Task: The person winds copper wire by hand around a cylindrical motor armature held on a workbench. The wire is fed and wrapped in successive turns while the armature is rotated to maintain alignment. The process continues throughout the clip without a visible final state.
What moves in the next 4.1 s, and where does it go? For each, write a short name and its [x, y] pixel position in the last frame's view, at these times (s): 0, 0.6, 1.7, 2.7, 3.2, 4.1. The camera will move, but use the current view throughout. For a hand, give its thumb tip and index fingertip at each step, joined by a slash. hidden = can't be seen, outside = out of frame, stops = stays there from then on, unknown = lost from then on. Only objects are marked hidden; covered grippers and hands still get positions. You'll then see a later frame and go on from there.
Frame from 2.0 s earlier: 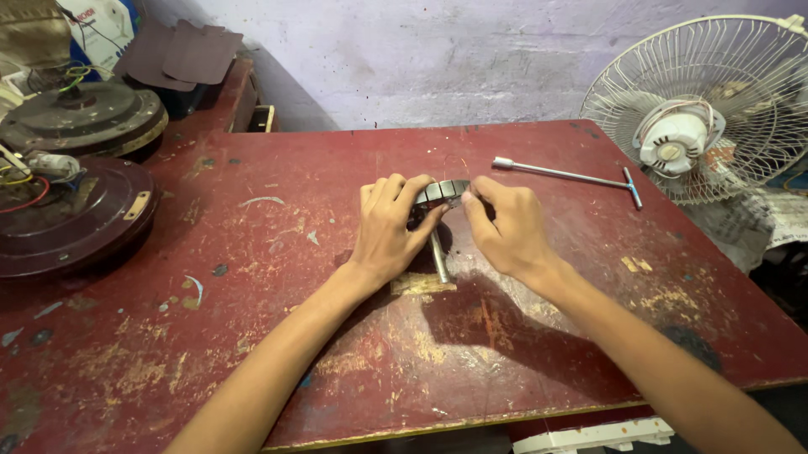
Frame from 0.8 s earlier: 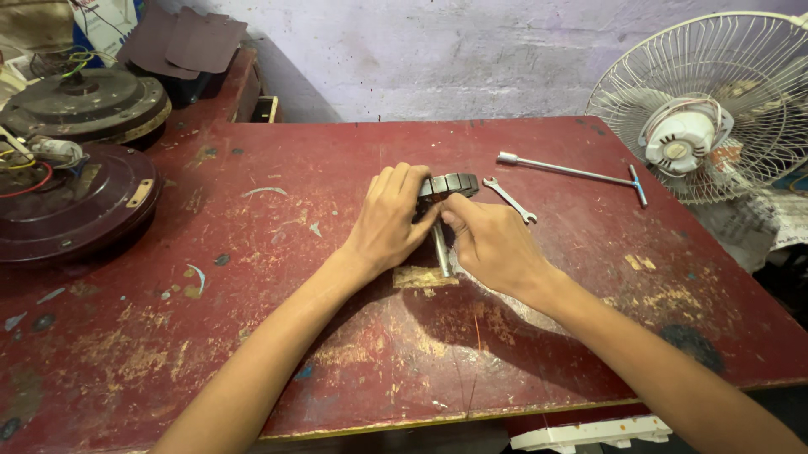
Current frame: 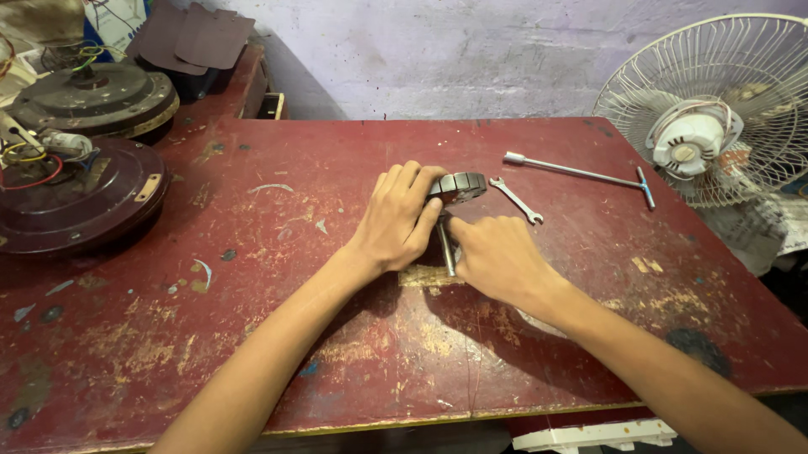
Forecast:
thin copper wire: [478, 330] [481, 332] [477, 304] stops
left hand: [436, 203]/[441, 175] [450, 205]/[440, 177] [446, 215]/[438, 164] [447, 217]/[438, 159] [444, 219]/[432, 155] [443, 215]/[431, 172]
right hand: [462, 246]/[467, 242] [461, 265]/[460, 255] [451, 197]/[461, 172] [446, 207]/[449, 171] [440, 210]/[453, 163] [460, 210]/[469, 159]

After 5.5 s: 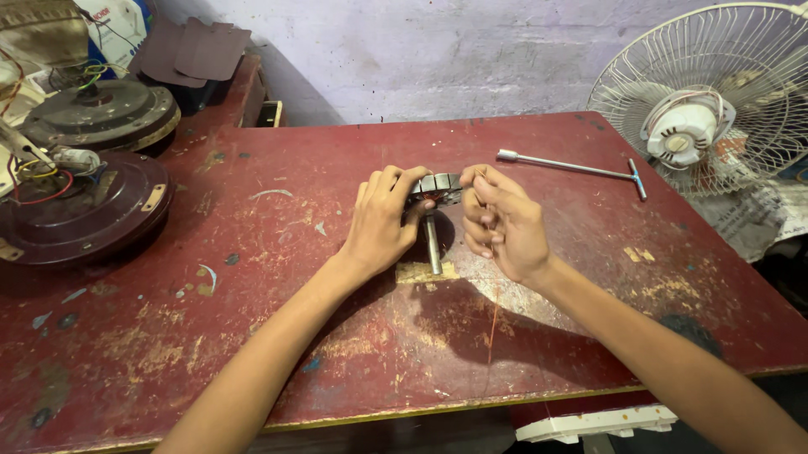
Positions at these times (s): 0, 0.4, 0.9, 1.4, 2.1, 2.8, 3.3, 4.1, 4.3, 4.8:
thin copper wire: [496, 300] [496, 309] [478, 305] [479, 301] [476, 305] [475, 311] [484, 304] [469, 317] stops
left hand: [429, 204]/[426, 173] [442, 197]/[422, 178] [442, 197]/[420, 178] [439, 196]/[414, 182] [442, 202]/[420, 178] [438, 207]/[420, 143] [440, 203]/[427, 154] [446, 196]/[424, 181] [443, 198]/[426, 179] [437, 209]/[443, 156]
right hand: [484, 179]/[465, 187] [474, 191]/[454, 177] [479, 201]/[457, 208] [465, 213]/[453, 224] [474, 185]/[473, 172] [454, 203]/[446, 186] [501, 174]/[497, 174] [442, 212]/[439, 201] [445, 208]/[443, 197] [462, 194]/[460, 180]

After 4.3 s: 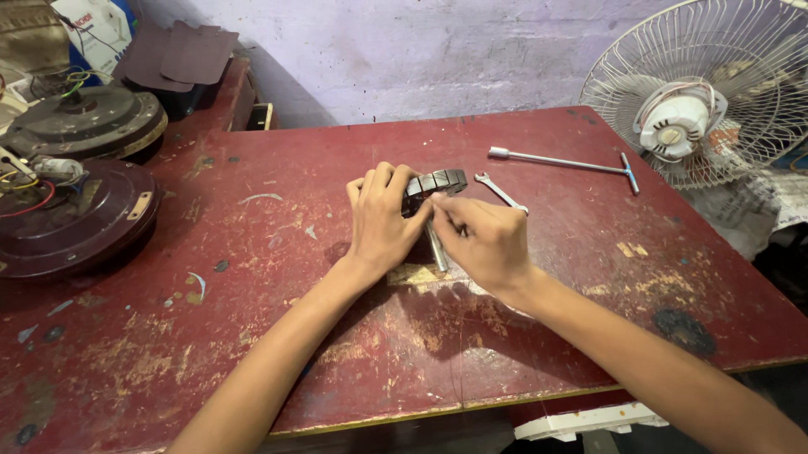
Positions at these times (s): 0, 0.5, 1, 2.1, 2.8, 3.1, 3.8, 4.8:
thin copper wire: [465, 318] [464, 315] [456, 315] [456, 318] [456, 320] [457, 323] [499, 310] [503, 300]
left hand: [434, 198]/[417, 179] [428, 209]/[433, 155] [431, 211]/[434, 161] [429, 211]/[416, 173] [417, 211]/[416, 178] [426, 201]/[417, 172] [426, 203]/[413, 169] [432, 202]/[416, 171]
right hand: [437, 208]/[435, 197] [453, 194]/[451, 179] [444, 202]/[441, 183] [437, 209]/[433, 191] [444, 220]/[434, 213] [450, 226]/[439, 219] [486, 195]/[477, 204] [457, 194]/[454, 155]

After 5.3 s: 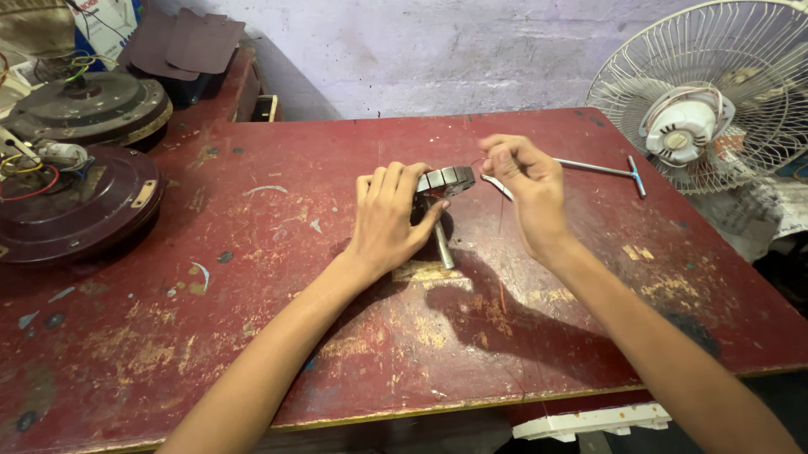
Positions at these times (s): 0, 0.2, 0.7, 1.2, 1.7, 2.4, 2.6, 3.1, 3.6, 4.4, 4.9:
thin copper wire: [501, 294] [507, 303] [496, 303] [496, 299] [488, 296] [505, 297] [507, 300] [514, 296] [517, 300] [482, 289] [503, 293]
left hand: [443, 204]/[422, 169] [434, 206]/[426, 168] [421, 219]/[419, 160] [422, 226]/[424, 172] [451, 204]/[452, 155] [450, 198]/[431, 168] [446, 192]/[430, 169] [448, 197]/[430, 172] [446, 193]/[427, 173] [448, 193]/[429, 172] [443, 189]/[424, 167]
right hand: [497, 154]/[489, 169] [503, 152]/[500, 173] [464, 200]/[473, 227] [454, 206]/[464, 230] [469, 199]/[465, 223] [515, 146]/[505, 167] [516, 149]/[501, 169] [492, 161]/[483, 160] [472, 182]/[463, 147] [481, 166]/[469, 170] [479, 161]/[472, 146]

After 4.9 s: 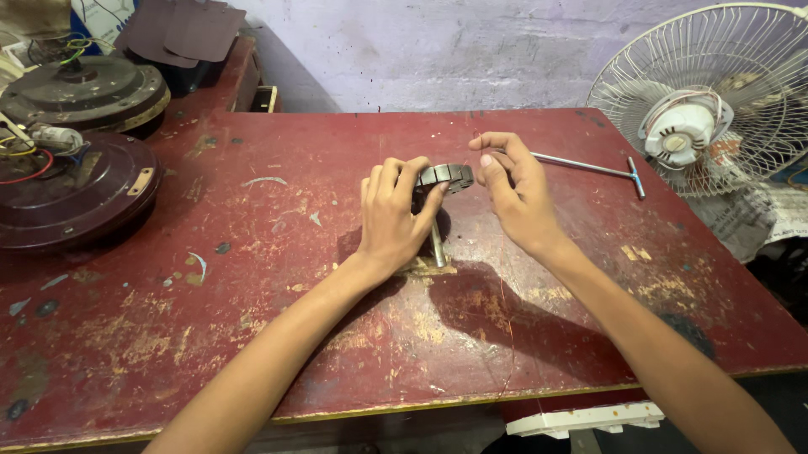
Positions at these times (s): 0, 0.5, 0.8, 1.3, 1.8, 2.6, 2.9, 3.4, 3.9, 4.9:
thin copper wire: [502, 290] [528, 289] [539, 292] [541, 314] [536, 306] [531, 291] [523, 279] [514, 266] [508, 254] [509, 279]
left hand: [444, 186]/[426, 163] [446, 188]/[431, 164] [447, 190]/[431, 165] [450, 188]/[432, 163] [453, 188]/[438, 163] [439, 200]/[434, 165] [427, 196]/[419, 160] [422, 206]/[430, 150] [421, 202]/[428, 144] [423, 202]/[428, 166]
right hand: [482, 157]/[475, 143] [529, 120]/[523, 123] [490, 161]/[510, 149] [487, 156]/[498, 146] [476, 137]/[485, 138] [440, 155]/[450, 144] [432, 147]/[451, 147] [421, 134]/[416, 150] [447, 188]/[461, 206] [453, 225]/[464, 225]

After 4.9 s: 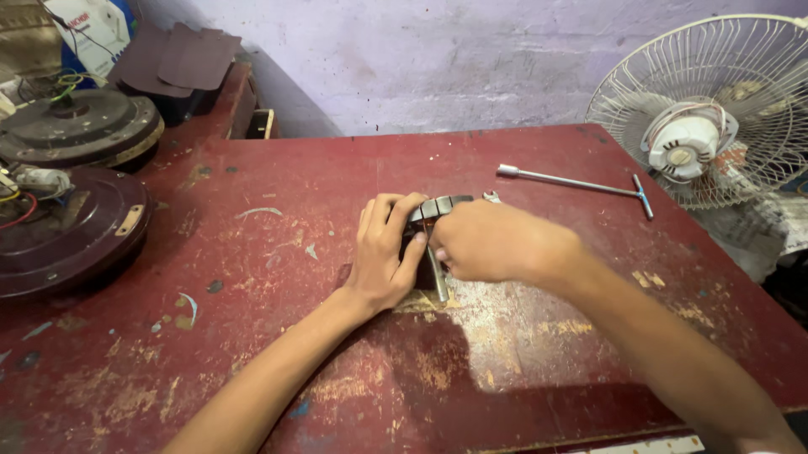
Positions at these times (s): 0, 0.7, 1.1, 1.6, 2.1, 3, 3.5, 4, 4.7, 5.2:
slotted metal motor armature with shaft: [434, 217] [434, 218] [433, 217] [435, 217] [435, 218] [437, 216] [441, 214] [450, 214] [450, 212] [443, 213]
thin copper wire: [511, 315] [517, 333] [529, 312] [537, 287] [526, 292] [508, 280] [503, 246] [513, 249] [540, 282] [512, 289]
left hand: [418, 235]/[421, 199] [422, 227]/[418, 200] [422, 224]/[420, 198] [424, 225]/[420, 197] [432, 225]/[420, 202] [440, 226]/[428, 199] [445, 225]/[434, 195] [466, 220]/[436, 169] [456, 222]/[456, 190] [447, 223]/[441, 199]
right hand: [450, 258]/[462, 257] [481, 276]/[487, 273] [466, 201]/[477, 199] [462, 169]/[468, 158] [453, 173]/[457, 162] [429, 185]/[430, 177] [438, 185]/[432, 183] [438, 173]/[435, 165] [466, 196]/[461, 188] [442, 178]/[433, 175]

